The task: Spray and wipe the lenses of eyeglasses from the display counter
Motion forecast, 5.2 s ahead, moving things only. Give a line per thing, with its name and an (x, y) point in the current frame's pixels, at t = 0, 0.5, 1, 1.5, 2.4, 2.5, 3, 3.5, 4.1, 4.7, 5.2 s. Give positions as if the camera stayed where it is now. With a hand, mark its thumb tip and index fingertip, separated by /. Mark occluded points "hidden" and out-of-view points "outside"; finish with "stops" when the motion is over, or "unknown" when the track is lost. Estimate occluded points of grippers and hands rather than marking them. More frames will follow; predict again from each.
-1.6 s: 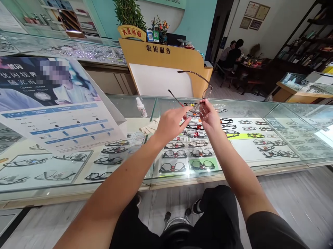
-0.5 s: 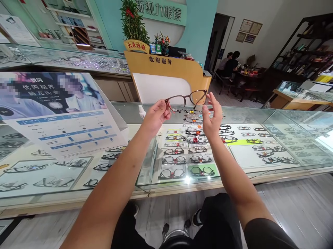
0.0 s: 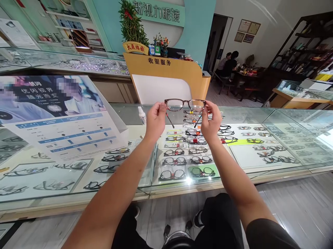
left hand: (164, 102)/(167, 111) (165, 106)/(161, 104) (170, 112)/(164, 102) (179, 114)/(165, 101) (177, 114)/(162, 100) (178, 114)/(162, 100) (179, 114)/(167, 105) (180, 114)/(168, 106) (180, 115)/(166, 104) (181, 116)/(166, 102) (179, 114)/(167, 101)
right hand: (205, 109)/(202, 102) (202, 110)/(200, 105) (200, 111)/(199, 108) (200, 111)/(198, 108) (187, 116)/(193, 105) (189, 114)/(193, 106) (192, 113)/(201, 104) (192, 114)/(202, 100) (192, 114)/(202, 100) (191, 115)/(202, 99) (190, 115)/(203, 99)

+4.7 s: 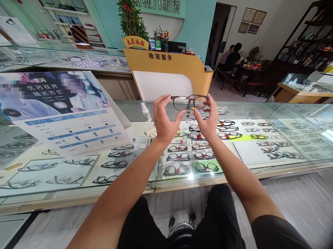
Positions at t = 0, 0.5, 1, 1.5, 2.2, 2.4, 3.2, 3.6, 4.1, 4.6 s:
right hand: (195, 110)/(206, 94) (194, 110)/(208, 94) (197, 108)/(204, 97) (197, 109)/(200, 101) (197, 109)/(202, 98) (197, 109)/(202, 98) (197, 109)/(207, 95) stops

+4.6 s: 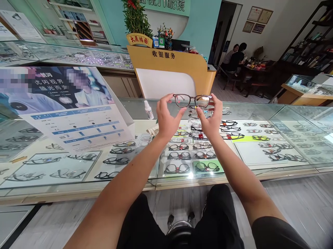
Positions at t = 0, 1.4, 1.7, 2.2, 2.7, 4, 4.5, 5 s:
brown tortoiseshell eyeglasses: (193, 100) (186, 104) (187, 105) (187, 104) (190, 109) (191, 108) (186, 107) (183, 102)
left hand: (185, 108)/(172, 95) (185, 108)/(169, 96) (185, 109)/(171, 97) (185, 108)/(172, 94) (186, 114)/(182, 97) (189, 112)/(185, 110) (188, 108)/(185, 110) (183, 108)/(181, 108)
right hand: (197, 109)/(210, 93) (206, 105)/(202, 103) (207, 103)/(203, 103) (206, 104)/(203, 104) (194, 110)/(193, 111) (194, 110)/(191, 112) (190, 113)/(189, 112) (181, 123)/(191, 132)

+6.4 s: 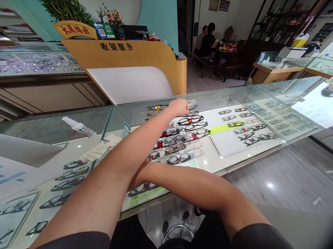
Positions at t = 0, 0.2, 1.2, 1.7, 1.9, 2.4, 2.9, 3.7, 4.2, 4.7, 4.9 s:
black-framed eyeglasses: hidden hidden (182, 86) (119, 121) (121, 129) (116, 134) (113, 133) (111, 132) (114, 132) (100, 128) (90, 124)
left hand: (186, 114)/(188, 114) (186, 113)/(187, 113) (179, 88)/(183, 92) (105, 134)/(119, 125) (106, 140)/(120, 130) (115, 137)/(122, 133) (106, 136)/(116, 135) (104, 135)/(113, 133) (108, 139)/(116, 135) (95, 132)/(103, 129) (85, 128)/(94, 127)

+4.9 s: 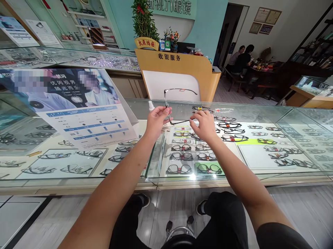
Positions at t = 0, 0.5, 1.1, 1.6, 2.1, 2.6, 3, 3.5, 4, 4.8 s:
black-framed eyeglasses: (168, 107) (183, 117) (189, 115) (186, 116) (189, 114) (190, 113) (186, 118) (183, 120) (182, 120) (191, 111)
small white spray bottle: (151, 107) (151, 107) (151, 107) (153, 110) (151, 106) (168, 110) (168, 118) (168, 119) (169, 119) (174, 125)
left hand: (171, 108)/(167, 110) (183, 120)/(179, 120) (164, 111)/(164, 108) (164, 114)/(159, 106) (161, 110)/(155, 101) (174, 111)/(168, 105) (160, 99)/(170, 119) (165, 102)/(171, 124) (171, 108)/(172, 124) (178, 115)/(175, 129)
right hand: (190, 120)/(190, 121) (180, 127)/(179, 119) (184, 122)/(182, 118) (183, 123)/(181, 120) (185, 122)/(183, 118) (185, 121)/(184, 118) (182, 123)/(179, 123) (181, 125)/(177, 127) (181, 126)/(176, 129) (189, 116)/(181, 115)

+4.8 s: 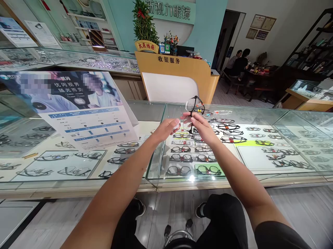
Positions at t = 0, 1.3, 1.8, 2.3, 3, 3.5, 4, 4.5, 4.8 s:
black-framed eyeglasses: (191, 113) (192, 114) (192, 114) (192, 114) (191, 114) (190, 115) (190, 115) (187, 118) (188, 117)
small white spray bottle: (175, 127) (152, 114) stops
beige cleaning cloth: (167, 128) (167, 128) (166, 128) (169, 130) (177, 129) (179, 128) (169, 129) (178, 128) (180, 127)
left hand: (179, 117)/(175, 131) (168, 121)/(167, 116) (162, 129)/(165, 131) (165, 123)/(164, 129) (172, 135)/(171, 133) (178, 132)/(175, 134) (169, 116)/(167, 115) (179, 116)/(177, 117) (179, 118)/(179, 118)
right hand: (190, 118)/(182, 117) (191, 118)/(184, 117) (190, 118)/(183, 117) (190, 119)/(183, 117) (189, 120)/(183, 118) (188, 120)/(182, 119) (189, 120)/(183, 118) (186, 123)/(179, 124) (187, 122)/(180, 122)

